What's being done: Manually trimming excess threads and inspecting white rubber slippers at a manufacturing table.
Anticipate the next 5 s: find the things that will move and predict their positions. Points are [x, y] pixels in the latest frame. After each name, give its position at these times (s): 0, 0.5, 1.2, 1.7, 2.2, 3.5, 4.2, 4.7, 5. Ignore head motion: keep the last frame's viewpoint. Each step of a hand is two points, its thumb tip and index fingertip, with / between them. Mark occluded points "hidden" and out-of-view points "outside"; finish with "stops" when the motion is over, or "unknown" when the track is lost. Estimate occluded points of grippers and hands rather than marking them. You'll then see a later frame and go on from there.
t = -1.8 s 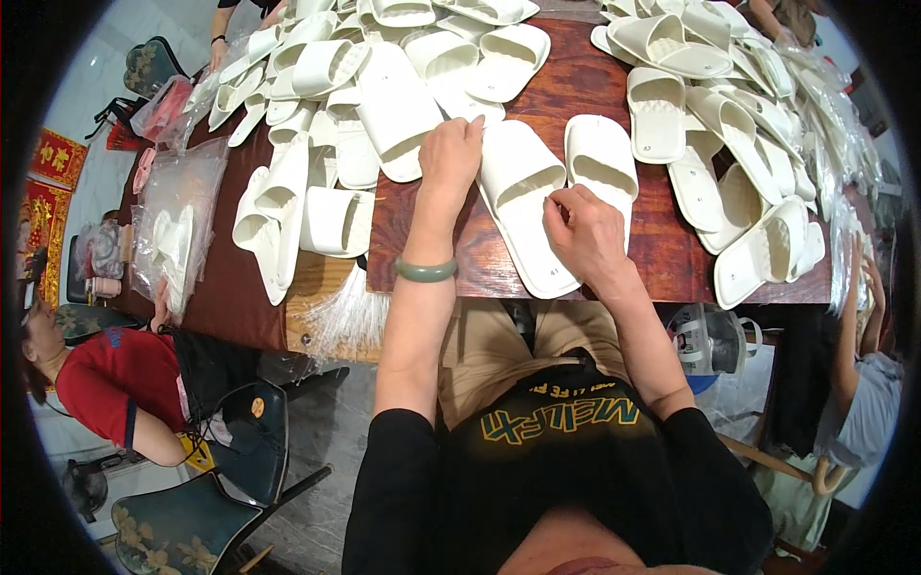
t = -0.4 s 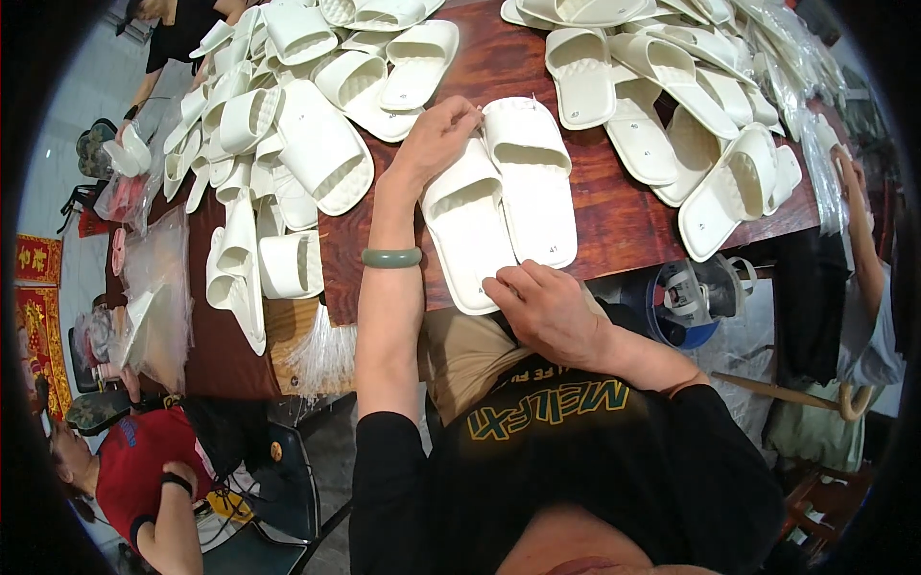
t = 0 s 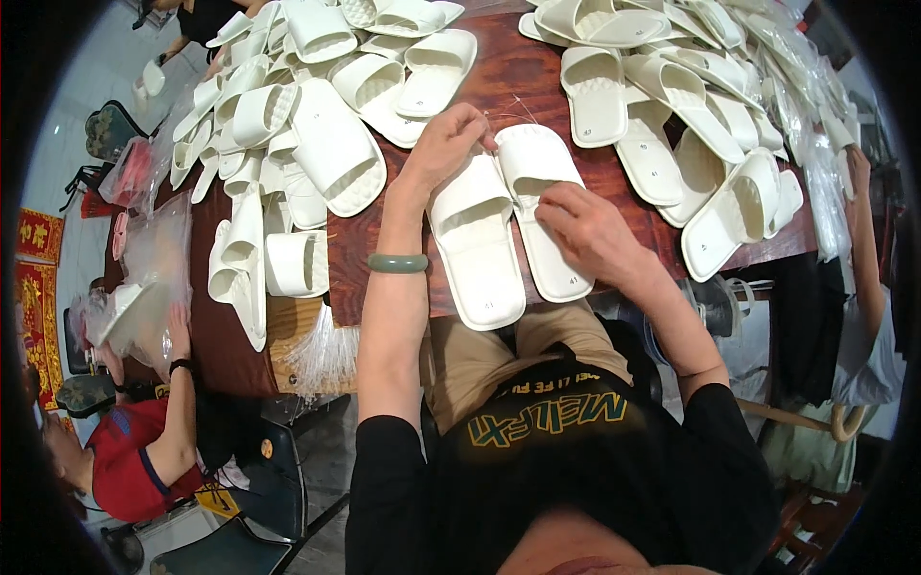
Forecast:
thin clear plastic loop tie: [498, 141] [476, 124] [489, 118] [487, 122] [475, 123] [488, 100] [493, 94] [488, 107] [489, 93]
left hand: [484, 122]/[489, 134] [453, 102]/[461, 106] [481, 115]/[488, 120] [479, 110]/[487, 111] [468, 103]/[478, 102] [481, 98]/[484, 100] [475, 98]/[479, 100] stops
right hand: [559, 228]/[548, 212] [561, 211]/[549, 198] [554, 204]/[542, 191] [545, 202]/[544, 171] [479, 126]/[476, 113] [514, 102]/[506, 92] [513, 96]/[505, 87] [507, 103]/[498, 97] [513, 94]/[505, 86]

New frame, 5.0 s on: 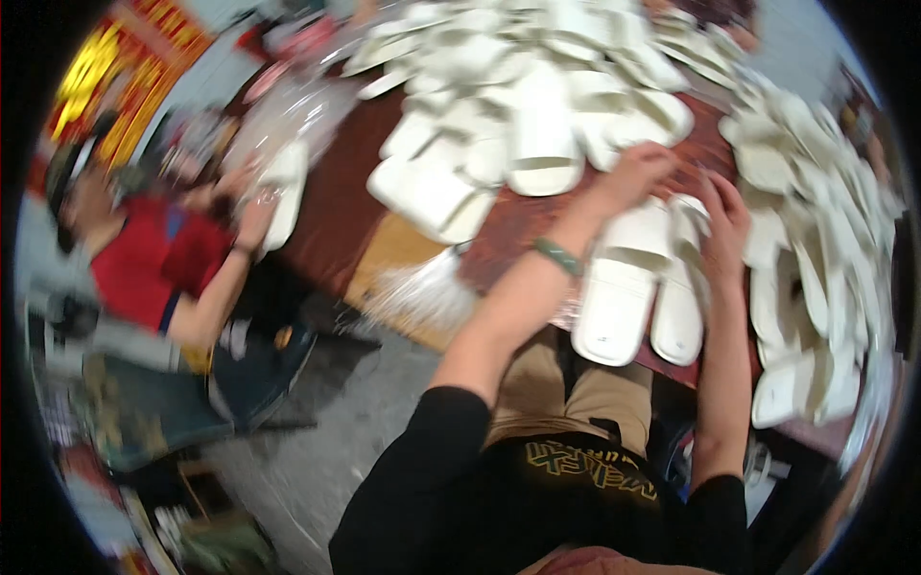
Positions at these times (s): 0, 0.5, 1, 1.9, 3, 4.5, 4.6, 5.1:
white rubber slipper: [623, 282] [623, 282] [623, 282] [623, 282] [623, 282] [368, 199] [377, 184] [363, 210]
white rubber slipper: [681, 280] [681, 287] [676, 288] [678, 282] [671, 263] [384, 201] [399, 173] [396, 197]
thin clear plastic loop tie: [688, 170] [681, 182] [676, 186] [676, 188] [640, 217] hidden hidden hidden
left hand: [674, 161]/[680, 166] [671, 172]/[679, 176] [671, 176]/[678, 178] [677, 181]/[674, 184] unknown
right hand: [707, 183]/[702, 172] [694, 190]/[694, 181] [686, 192]/[689, 186] [686, 191]/[687, 183] [699, 169]/[686, 172] [662, 181]/[659, 183] [669, 190]/[666, 191] [690, 223]/[694, 199]

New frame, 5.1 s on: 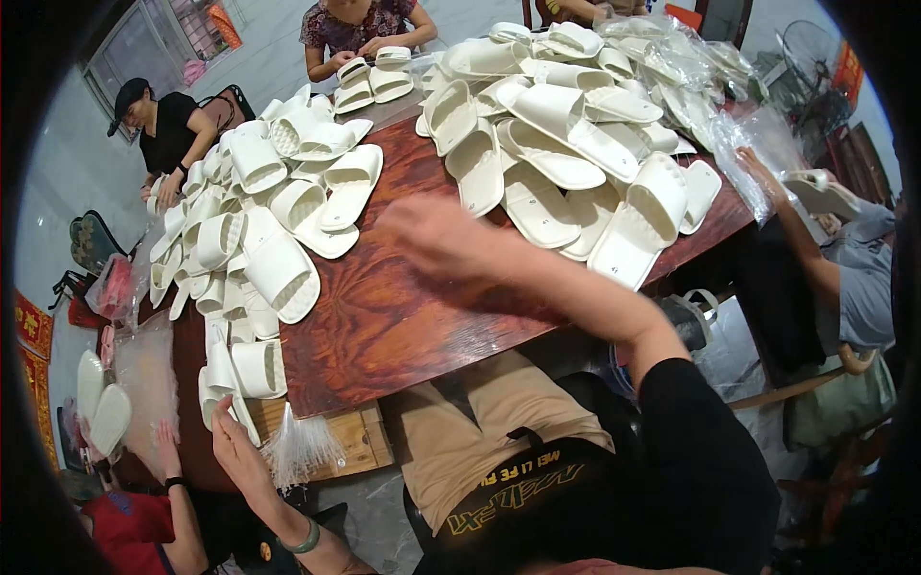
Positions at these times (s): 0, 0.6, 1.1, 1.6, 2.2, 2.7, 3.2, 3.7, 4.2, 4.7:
white rubber slipper: [567, 125] [579, 111] [480, 253] [409, 312] stops
white rubber slipper: hidden [580, 81] [432, 177] [420, 241] stops
thin clear plastic loop tie: hidden hidden hidden [449, 412] [458, 375] [486, 278] [426, 282] [361, 268] [371, 260] [360, 264]
left hand: [223, 413]/[231, 401] [339, 416]/[350, 407] [390, 436]/[397, 424] [428, 445]/[447, 418] [379, 379]/[425, 347] [340, 255]/[350, 266] [348, 271]/[358, 278] [328, 273]/[331, 268] [368, 256]/[360, 267] [354, 261]/[358, 254]
right hand: [409, 236]/[393, 218] [584, 97]/[585, 89] [462, 209]/[449, 193] [422, 390]/[394, 374] [509, 340]/[500, 334] [506, 276]/[503, 268] [424, 273]/[422, 268] [418, 275]/[416, 270] stops

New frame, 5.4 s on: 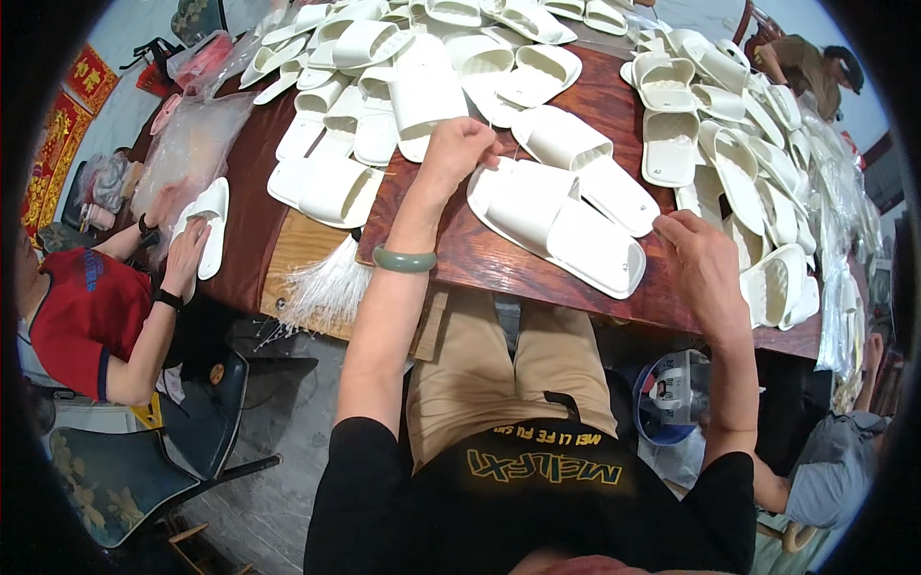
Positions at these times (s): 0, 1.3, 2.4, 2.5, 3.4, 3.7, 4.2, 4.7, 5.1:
white rubber slipper: [586, 165] [586, 165] [586, 165] [586, 165] [586, 165] [586, 165] [586, 165] [568, 156] [575, 163]
thin clear plastic loop tie: [511, 162] [572, 188] [575, 194] [573, 192] [581, 182] [582, 180] [531, 128] [526, 98] [501, 126]
left hand: [493, 132]/[493, 134] [455, 220]/[451, 213] [542, 131]/[545, 136] [542, 131]/[546, 137] [535, 114]/[541, 115] [538, 115]/[549, 114] [526, 102]/[522, 104] [523, 86]/[522, 79] [497, 78]/[496, 77]
right hand: [671, 238]/[665, 227] [589, 202]/[584, 193] [594, 272]/[580, 248] [597, 260]/[590, 242] [604, 184]/[592, 171] [603, 182]/[591, 169] [614, 180]/[602, 167] [532, 94]/[531, 89] [532, 93]/[525, 91]

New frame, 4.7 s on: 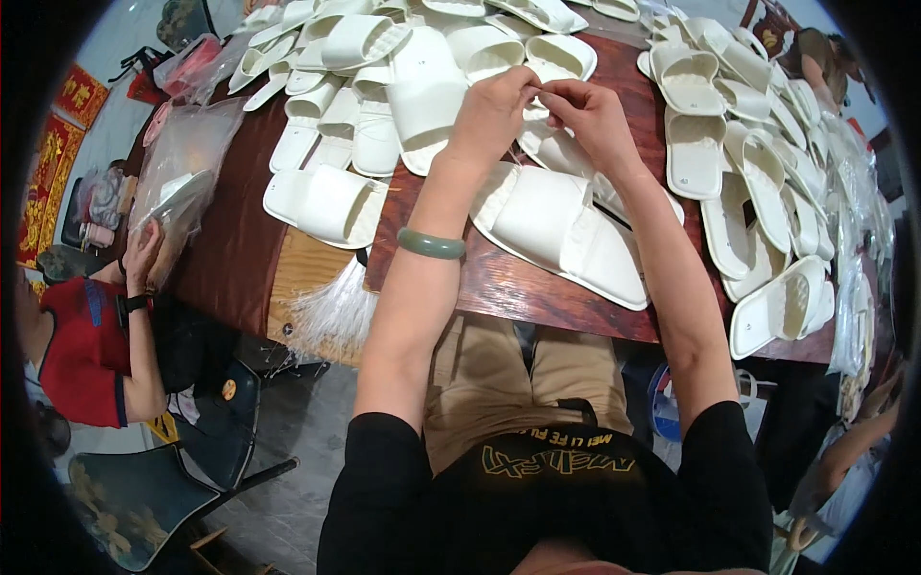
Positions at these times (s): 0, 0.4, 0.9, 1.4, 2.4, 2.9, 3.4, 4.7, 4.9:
white rubber slipper: [560, 231] [560, 231] [560, 231] [560, 231] [560, 231] [560, 231] [581, 246] [301, 202] [301, 202]
white rubber slipper: [583, 162] [591, 170] [595, 173] [597, 175] [594, 174] [591, 172] [590, 165] [329, 141] [329, 141]
thin clear plastic loop tie: [535, 98] [509, 131] [505, 129] [506, 127] [509, 130] [509, 156] hidden hidden hidden
left hand: [531, 86]/[530, 78] [502, 78]/[501, 76] [511, 93]/[513, 94] [511, 93]/[509, 89] [517, 97]/[515, 92] [335, 68]/[342, 64] [574, 214]/[580, 200] [534, 145]/[512, 143] [592, 137]/[565, 140]
right hand: [542, 94]/[540, 87] [543, 94]/[534, 91] [536, 99]/[530, 94] [536, 101]/[529, 95] [536, 106]/[530, 105] [586, 72]/[566, 75] [572, 94]/[567, 102] [782, 132]/[782, 129] [769, 100]/[775, 77]

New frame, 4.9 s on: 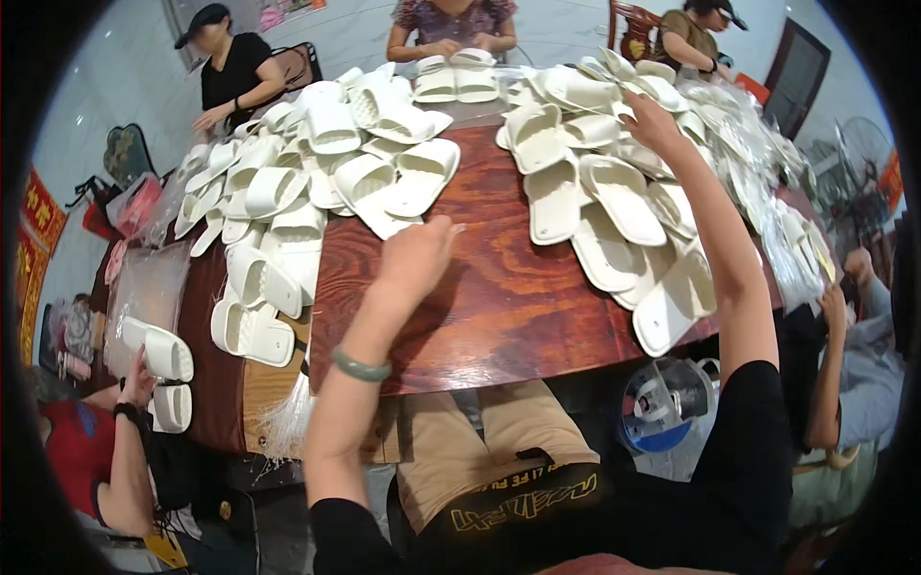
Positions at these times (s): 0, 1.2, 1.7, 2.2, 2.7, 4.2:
white rubber slipper: hidden [477, 296] [426, 338] [422, 338] [466, 323] [448, 341]
white rubber slipper: hidden [469, 197] [451, 244] [474, 312] [501, 287] [497, 288]
left hand: [457, 228]/[439, 238] [372, 222]/[403, 226] [347, 310]/[336, 313] [346, 299]/[337, 306] [375, 274]/[366, 290] [376, 240]/[380, 248]
right hand: [621, 119]/[622, 93] [487, 243]/[469, 218] [453, 238]/[454, 209] [447, 313]/[447, 273] [508, 304]/[489, 262] [549, 354]/[548, 350]

